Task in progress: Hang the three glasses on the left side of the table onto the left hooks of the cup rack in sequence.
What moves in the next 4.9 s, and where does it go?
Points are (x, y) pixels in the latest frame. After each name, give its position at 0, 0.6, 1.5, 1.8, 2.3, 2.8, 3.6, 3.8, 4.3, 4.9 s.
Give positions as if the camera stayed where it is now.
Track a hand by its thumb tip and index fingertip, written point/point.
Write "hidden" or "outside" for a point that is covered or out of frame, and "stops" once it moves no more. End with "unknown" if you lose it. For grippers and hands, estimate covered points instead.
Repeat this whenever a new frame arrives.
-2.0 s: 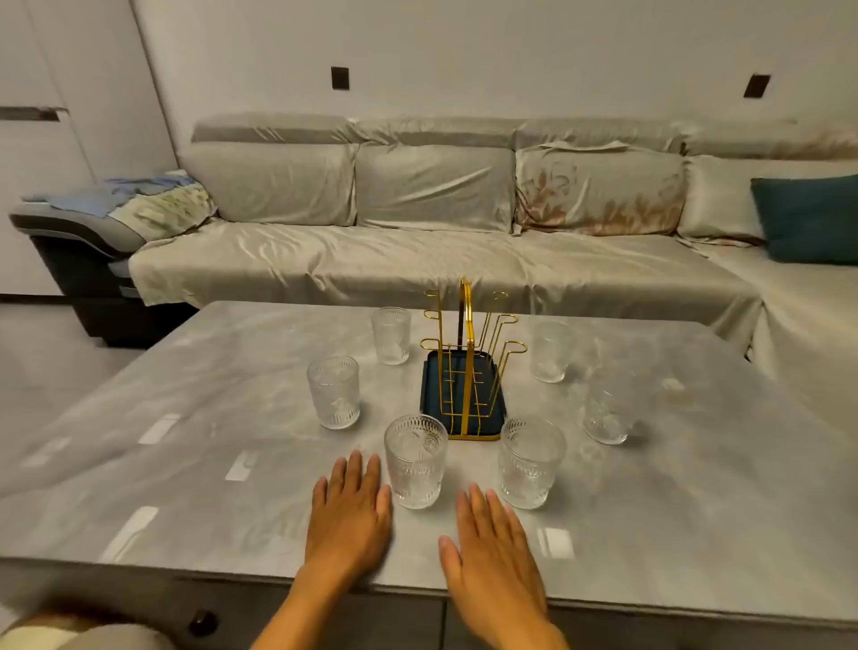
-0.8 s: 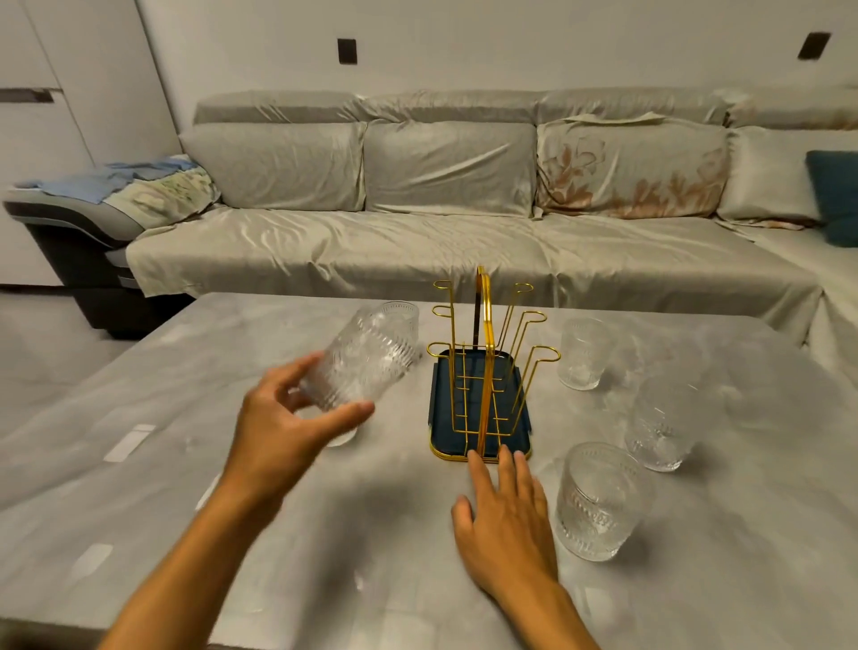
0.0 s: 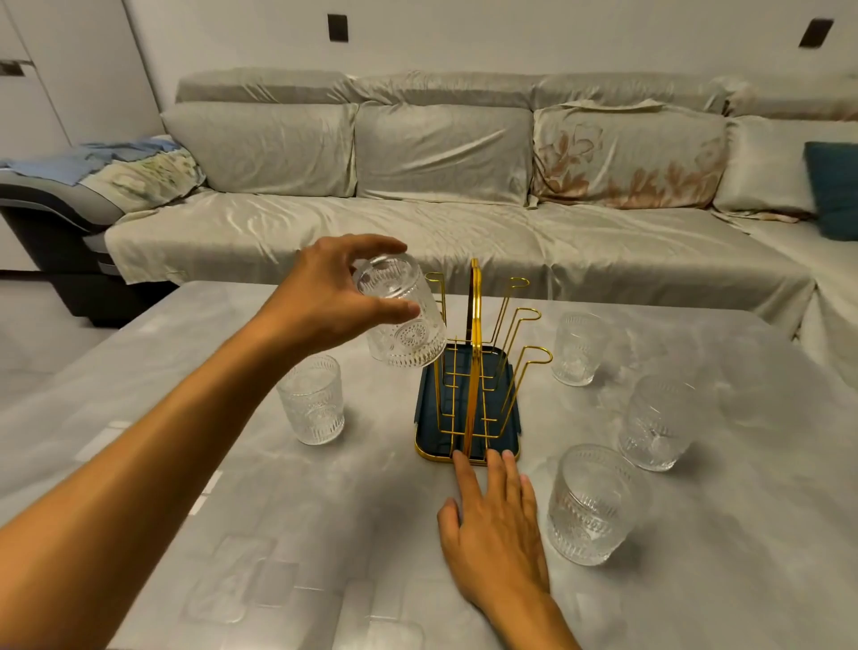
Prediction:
ribbed clear glass: (401, 310) (413, 366) (414, 376) stops
ribbed clear glass: (312, 399) (312, 399) (312, 399) (299, 394) (301, 271) (423, 274) (426, 320) stops
ribbed clear glass: (383, 327) (383, 327) (383, 327) (383, 327) (383, 327) (383, 327) (383, 327) (383, 327) (383, 318) (344, 260)
left hand: (421, 308)/(405, 242) (434, 363)/(426, 303) (294, 382)/(275, 354) (333, 437)/(308, 380) (320, 280)/(277, 235) (435, 266)/(425, 228) (442, 324)/(440, 287) (445, 283)/(426, 273) (397, 342)/(373, 326) (358, 262)/(316, 246)
right hand: (452, 493)/(465, 439) (451, 493)/(462, 439) (451, 492)/(462, 440) (449, 490)/(461, 439) (447, 489)/(463, 436) (446, 490)/(457, 433) (443, 489)/(456, 431) (445, 486)/(458, 430) (444, 509)/(456, 480) (436, 540)/(458, 487)

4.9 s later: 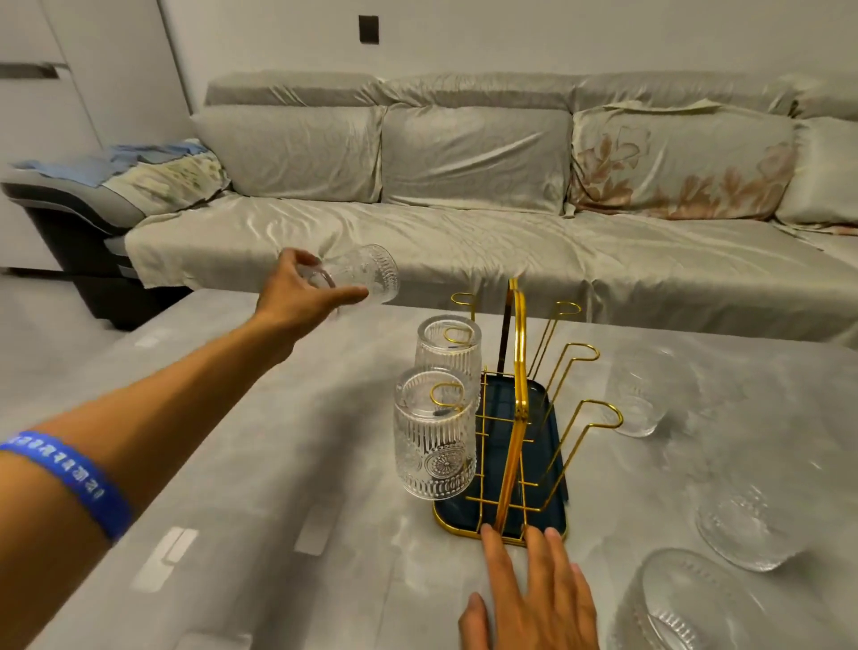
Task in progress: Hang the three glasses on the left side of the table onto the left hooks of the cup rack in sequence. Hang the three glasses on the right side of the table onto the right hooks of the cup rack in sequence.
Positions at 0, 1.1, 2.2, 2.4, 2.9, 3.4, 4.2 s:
ribbed clear glass: (354, 279) (457, 313) (453, 307) stops
ribbed clear glass: (690, 607) (690, 607) (690, 607) (690, 607) (679, 619) (773, 445) (602, 447)
left hand: (371, 280)/(324, 259) (483, 311)/(461, 276) (436, 568)/(422, 499) (468, 599)/(451, 508) stops
right hand: (456, 648)/(486, 571) (454, 625)/(481, 565) (489, 633)/(501, 554) outside outside/(713, 621) (826, 511)/outside (573, 424)/(594, 371)

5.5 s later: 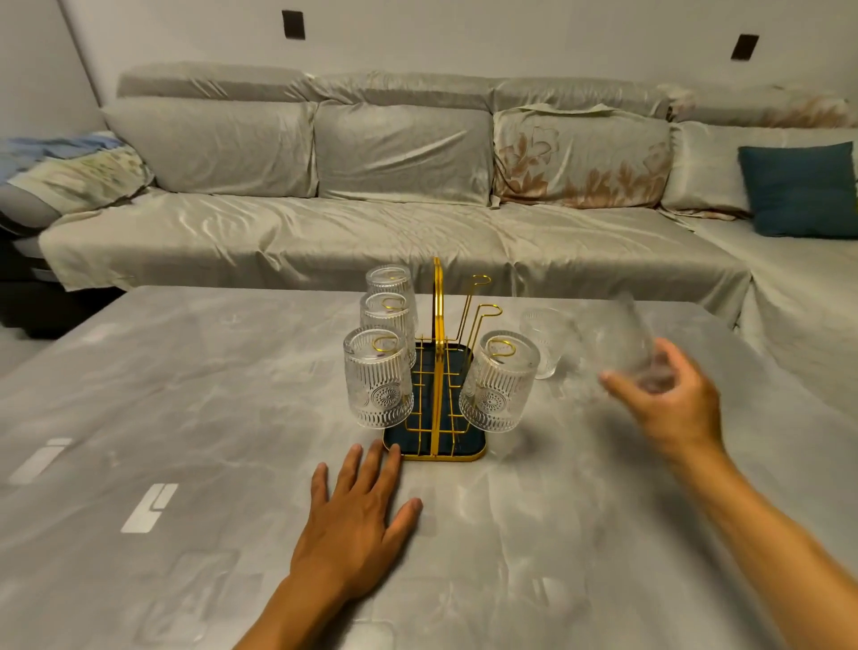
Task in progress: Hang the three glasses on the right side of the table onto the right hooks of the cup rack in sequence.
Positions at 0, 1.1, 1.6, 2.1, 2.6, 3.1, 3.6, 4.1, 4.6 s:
ribbed clear glass: (622, 348) (493, 323) (488, 333) (492, 327) stops
ribbed clear glass: (543, 342) (543, 342) (543, 342) (543, 342) (543, 338) (568, 267) (482, 254) (469, 292) (469, 294)
left hand: (416, 498)/(395, 437) (418, 498)/(382, 438) (418, 496)/(382, 438) (418, 493)/(386, 436) (421, 493)/(391, 438) (420, 492)/(387, 436) (425, 497)/(387, 439) (428, 489)/(395, 440) (431, 481)/(395, 440)
right hand: (597, 375)/(641, 340) (472, 312)/(483, 282) (472, 323)/(482, 300) (551, 356)/(592, 337) (518, 360)/(553, 341) (566, 268)/(605, 243) (471, 244)/(495, 222) (463, 290)/(479, 265) (461, 288)/(480, 268)

